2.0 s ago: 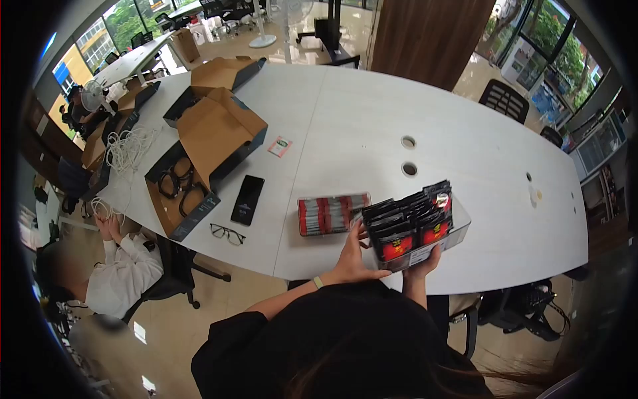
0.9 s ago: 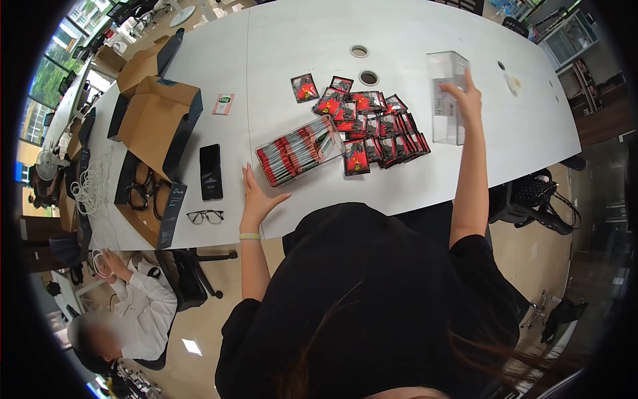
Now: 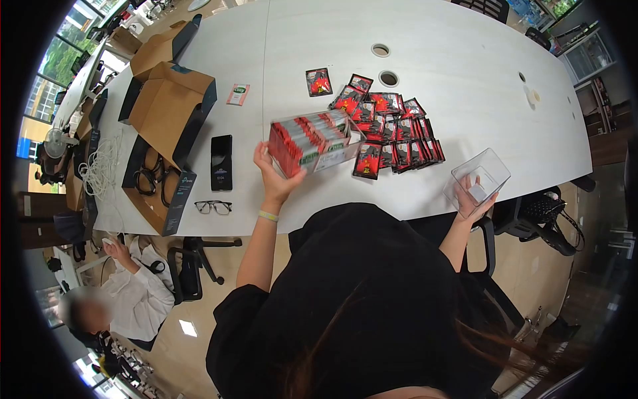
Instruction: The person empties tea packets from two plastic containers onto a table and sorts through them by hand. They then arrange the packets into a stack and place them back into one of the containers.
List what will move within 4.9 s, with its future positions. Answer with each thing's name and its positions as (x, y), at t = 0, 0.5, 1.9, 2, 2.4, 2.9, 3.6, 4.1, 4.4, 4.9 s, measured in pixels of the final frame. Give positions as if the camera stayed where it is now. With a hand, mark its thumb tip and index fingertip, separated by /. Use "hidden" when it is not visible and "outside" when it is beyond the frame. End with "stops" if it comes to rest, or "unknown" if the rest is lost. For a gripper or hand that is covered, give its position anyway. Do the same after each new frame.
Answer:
clear plastic container: (478, 182) (481, 172) (472, 171) (473, 172) (476, 174) (470, 173) (472, 178) (467, 189) stops
clear plastic container: (315, 143) (349, 115) (266, 173) (266, 174) (268, 173) (264, 172) (257, 175) stops
left hand: (305, 171)/(264, 142) (375, 117)/(364, 69) (234, 140)/(254, 133) (234, 140)/(255, 135) (235, 138)/(253, 137) (237, 136)/(245, 144) (243, 184)/(235, 178) (241, 237)/(234, 230) (227, 289)/(224, 286) (254, 329)/(259, 330)
right hand: (496, 191)/(476, 176) (502, 186)/(482, 163) (495, 177)/(478, 170) (495, 176)/(478, 170) (500, 175)/(485, 176) (488, 183)/(487, 181) (491, 171)/(496, 168) (362, 178)/(366, 167) (279, 247)/(275, 238) (298, 289)/(311, 277)

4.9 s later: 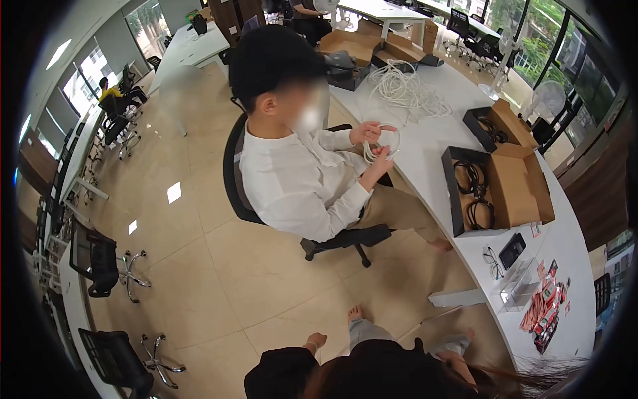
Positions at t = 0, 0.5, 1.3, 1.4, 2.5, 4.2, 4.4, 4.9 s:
left hand: (326, 336)/(321, 338) (361, 318)/(360, 320) (359, 346)/(355, 348) (381, 338)/(377, 339) (516, 329)/(523, 315) (537, 312)/(537, 299) (522, 317)/(521, 300) (537, 323)/(532, 314)
right hand: (432, 355)/(438, 355) (434, 346)/(443, 342) (461, 345)/(459, 345) (471, 350)/(467, 351) (520, 326)/(528, 317) (548, 333)/(554, 331) (535, 343)/(541, 343) (538, 327)/(536, 323)

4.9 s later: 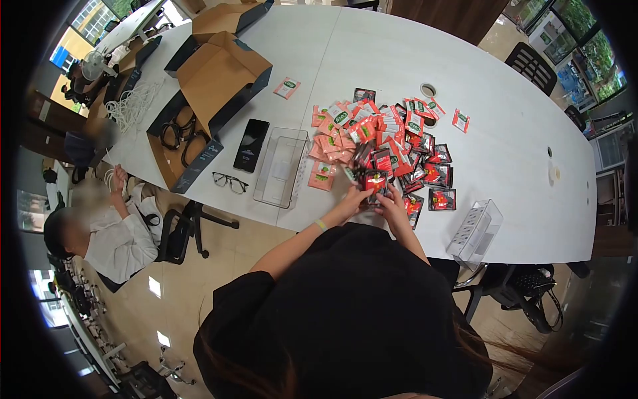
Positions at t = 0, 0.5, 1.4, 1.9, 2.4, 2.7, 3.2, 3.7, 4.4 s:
pile of red, black and pink tea packets: (381, 153) (384, 144) (382, 153) (380, 154) (383, 149) (377, 143) (376, 140) (382, 143) (380, 146)
left hand: (371, 192)/(364, 179) (338, 142)/(326, 128) (369, 133)/(375, 130) (345, 178)/(334, 155) (362, 211)/(339, 198) (372, 192)/(358, 190) (368, 165)/(360, 156) (351, 149)/(327, 135) (380, 156)/(372, 145)
right hand: (382, 195)/(387, 184) (438, 168)/(452, 165) (415, 148)/(402, 145) (439, 190)/(444, 183) (400, 218)/(405, 206) (381, 215)/(387, 196) (386, 190)/(385, 172) (425, 169)/(441, 160) (392, 166)/(404, 151)

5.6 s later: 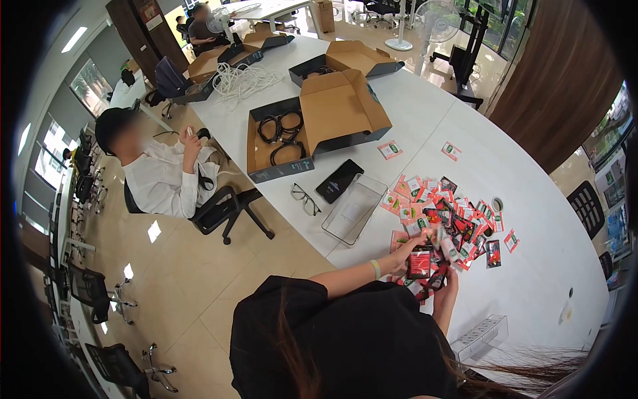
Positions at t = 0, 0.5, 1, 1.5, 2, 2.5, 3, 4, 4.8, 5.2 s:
left hand: (423, 238)/(427, 247) (412, 241)/(412, 241) (413, 268)/(411, 270) (425, 246)/(435, 251) (401, 264)/(390, 255) (420, 243)/(427, 253) (401, 224)/(388, 212) (431, 207)/(422, 186) (449, 221)/(450, 226) (430, 196)/(423, 190)
right hand: (454, 272)/(449, 268) (458, 285)/(463, 281) (427, 290)/(424, 284) (462, 277)/(455, 267) (440, 295)/(447, 290) (452, 282)/(448, 268) (463, 285)/(468, 280) (498, 252)/(501, 246) (468, 239)/(462, 234) (505, 247)/(502, 241)

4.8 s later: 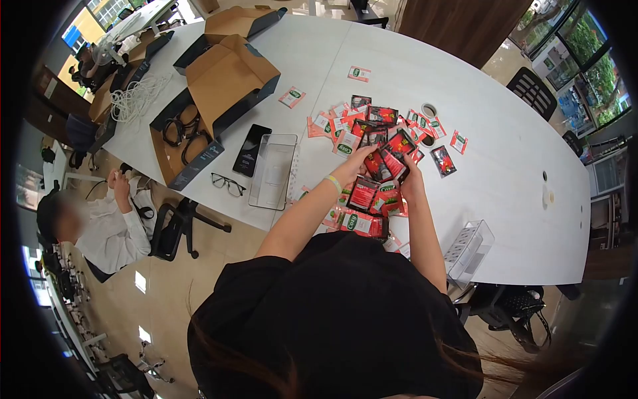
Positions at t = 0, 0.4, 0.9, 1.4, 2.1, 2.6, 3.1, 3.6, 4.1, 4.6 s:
left hand: (376, 145)/(381, 149) (345, 127)/(337, 124) (355, 121)/(340, 115) (369, 120)/(377, 127) (319, 99)/(299, 95) (367, 124)/(356, 112) (371, 112)/(367, 115) (361, 106)/(373, 120) (339, 157)/(328, 143) (338, 156)/(328, 143)
right hand: (406, 156)/(399, 153) (451, 153)/(446, 146) (395, 146)/(414, 136) (436, 148)/(424, 141) (457, 149)/(470, 152) (407, 132)/(413, 127) (400, 118)/(393, 118) (438, 129)/(418, 125) (397, 112)/(402, 106) (346, 100)/(352, 88)

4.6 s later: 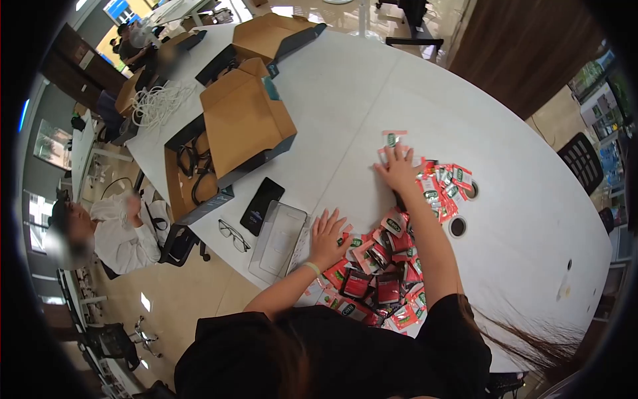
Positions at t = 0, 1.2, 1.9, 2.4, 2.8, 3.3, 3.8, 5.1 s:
pile of red, black and pink tea packets: (391, 259) (391, 253) (390, 276) (390, 264) (388, 260) (381, 277) (392, 249) (393, 253)
left hand: (351, 238)/(344, 220) (381, 201)/(368, 183) (398, 216)/(396, 203) (351, 263)/(340, 239) (377, 278)/(370, 256) (371, 269)/(383, 259) (345, 306)/(334, 275) (350, 310)/(352, 296)
right hand: (375, 168)/(387, 150) (404, 203)/(417, 184) (426, 229)/(416, 220) (447, 276)/(453, 268) (407, 279)/(414, 266) (430, 298)/(428, 281) (406, 317)/(417, 310) (386, 329)/(389, 320)

